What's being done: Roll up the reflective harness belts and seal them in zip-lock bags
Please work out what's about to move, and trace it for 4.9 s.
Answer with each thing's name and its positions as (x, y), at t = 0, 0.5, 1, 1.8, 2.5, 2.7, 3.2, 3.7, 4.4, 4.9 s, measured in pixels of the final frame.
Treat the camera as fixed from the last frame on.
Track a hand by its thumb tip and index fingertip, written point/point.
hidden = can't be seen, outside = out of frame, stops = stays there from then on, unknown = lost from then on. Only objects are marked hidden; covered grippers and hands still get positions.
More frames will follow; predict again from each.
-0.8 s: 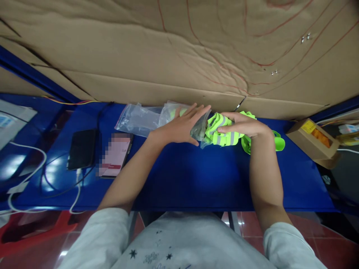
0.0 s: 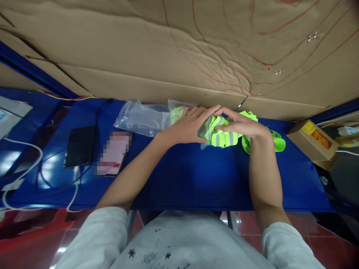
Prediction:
neon reflective harness belt: (222, 132) (217, 132) (214, 132) (208, 122) (210, 124) (212, 126) (204, 124) (171, 123) (182, 135) (183, 136)
clear zip-lock bag: (190, 130) (185, 131) (182, 131) (169, 128) (173, 134) (174, 128) (161, 131) (169, 125) (181, 132) (182, 133)
left hand: (207, 142)/(218, 107) (206, 143)/(214, 113) (206, 140)/(214, 115) (198, 129)/(212, 90) (211, 137)/(221, 93) (212, 137)/(224, 95) (215, 139)/(222, 82) (214, 139)/(221, 91) (191, 109)/(196, 113) (192, 122)/(192, 116)
right hand: (216, 130)/(213, 119) (207, 121)/(215, 121) (210, 121)/(210, 119) (198, 124)/(201, 104) (205, 128)/(207, 107) (204, 124)/(212, 109) (202, 134)/(205, 115) (196, 135)/(199, 144) (197, 127)/(194, 120) (199, 135)/(194, 124)

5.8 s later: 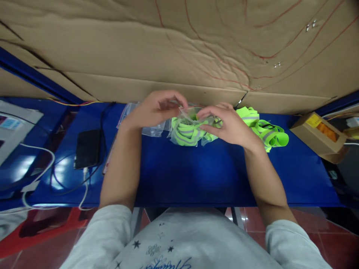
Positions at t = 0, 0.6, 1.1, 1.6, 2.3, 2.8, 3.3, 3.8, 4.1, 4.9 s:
neon reflective harness belt: (186, 132) (187, 136) (192, 133) (195, 139) (194, 145) (194, 149) (193, 149) (190, 152) (194, 148) (192, 148)
clear zip-lock bag: (187, 128) (188, 132) (192, 131) (196, 136) (194, 143) (194, 148) (193, 147) (190, 150) (194, 146) (192, 146)
left hand: (185, 114)/(186, 108) (185, 121)/(179, 119) (183, 123)/(178, 123) (188, 129)/(185, 126) (193, 136)/(193, 133) (195, 141)/(193, 141) (193, 138)/(195, 138) (189, 133)/(192, 137) (190, 132)/(196, 136) (197, 137)/(196, 136)
right hand: (200, 126)/(198, 121) (204, 130)/(207, 128) (207, 129)/(208, 119) (215, 128)/(218, 130) (207, 135)/(207, 137) (209, 141)/(209, 140) (210, 138)/(210, 139) (202, 136)/(200, 139) (206, 137)/(206, 138) (208, 134)/(209, 135)

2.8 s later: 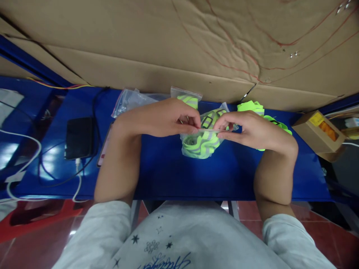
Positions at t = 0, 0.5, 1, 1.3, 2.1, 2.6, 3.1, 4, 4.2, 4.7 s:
left hand: (201, 135)/(199, 134) (199, 132)/(201, 132) (194, 126)/(196, 130) (196, 125)/(202, 129) (203, 131)/(201, 129) (202, 129)/(202, 131) (203, 128)/(202, 132) (200, 127)/(200, 130) (202, 126)/(202, 129) (192, 120)/(194, 121)
right hand: (216, 136)/(215, 135) (217, 132)/(216, 133) (208, 130)/(205, 133) (212, 131)/(212, 132) (214, 128)/(215, 129) (214, 131)/(213, 130) (216, 133)/(215, 133) (213, 132)/(212, 132) stops

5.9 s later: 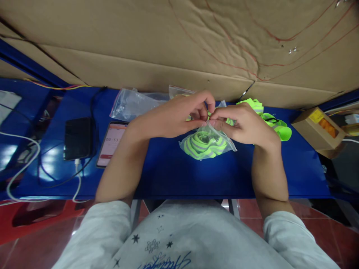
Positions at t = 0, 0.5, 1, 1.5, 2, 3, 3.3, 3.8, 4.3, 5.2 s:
neon reflective harness belt: (204, 144) (204, 144) (200, 143) (199, 141) (198, 143) (197, 143) (199, 140) (199, 140) (198, 137) (226, 99)
clear zip-lock bag: (206, 142) (207, 141) (202, 139) (200, 138) (199, 140) (198, 141) (200, 137) (201, 138) (199, 134) (228, 96)
left hand: (209, 124)/(212, 116) (208, 128)/(213, 119) (204, 124)/(211, 121) (204, 123)/(207, 120) (206, 127)/(204, 128) (208, 124)/(208, 124) (202, 118)/(201, 119) (204, 119)/(203, 119) (199, 116)/(197, 118) (170, 108)/(164, 105)
right hand: (209, 123)/(212, 128) (212, 123)/(215, 128) (214, 133)/(216, 131) (215, 131)/(213, 125) (216, 131)/(215, 131) (217, 127)/(218, 127) (215, 127)/(215, 127) (214, 127)/(213, 126) (220, 128)/(221, 128) (253, 99)/(254, 102)

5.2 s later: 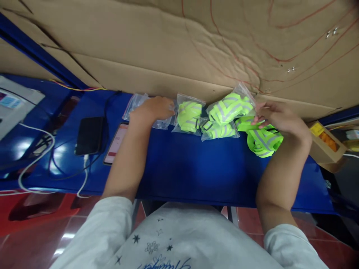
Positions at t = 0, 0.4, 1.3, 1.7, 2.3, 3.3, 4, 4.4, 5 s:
clear zip-lock bag: (147, 111) (151, 109) (176, 84) (178, 95) (181, 107) stops
neon reflective harness belt: (265, 140) (265, 140) (265, 141) (283, 145) (243, 179) (226, 157) (217, 178) (211, 182) (218, 182)
left hand: (176, 113)/(171, 110) (176, 115)/(167, 108) (167, 61)/(176, 71) unknown
right hand: (254, 109)/(255, 112) (241, 119)/(245, 131) (259, 142)/(269, 124) (295, 136)/(287, 137) (236, 227)/(232, 227) (222, 185)/(219, 168) (211, 193)/(210, 170) (219, 190)/(219, 188) (222, 185)/(225, 190)

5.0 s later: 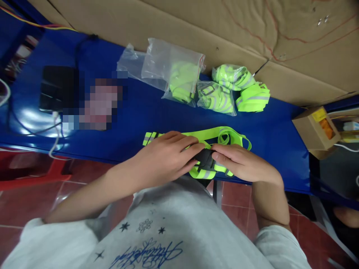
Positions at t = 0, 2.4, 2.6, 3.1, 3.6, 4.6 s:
neon reflective harness belt: (205, 153) (191, 158) (200, 161) (199, 158) (200, 157) (218, 115)
left hand: (196, 163)/(206, 152) (85, 148)/(119, 112) (202, 147)/(200, 137) (205, 150)/(205, 141) (205, 144)/(201, 135) (253, 30)/(238, 54)
right hand: (209, 156)/(213, 162) (266, 144)/(270, 126) (236, 143)/(233, 113) (230, 141)/(234, 109) (215, 143)/(222, 115) unknown

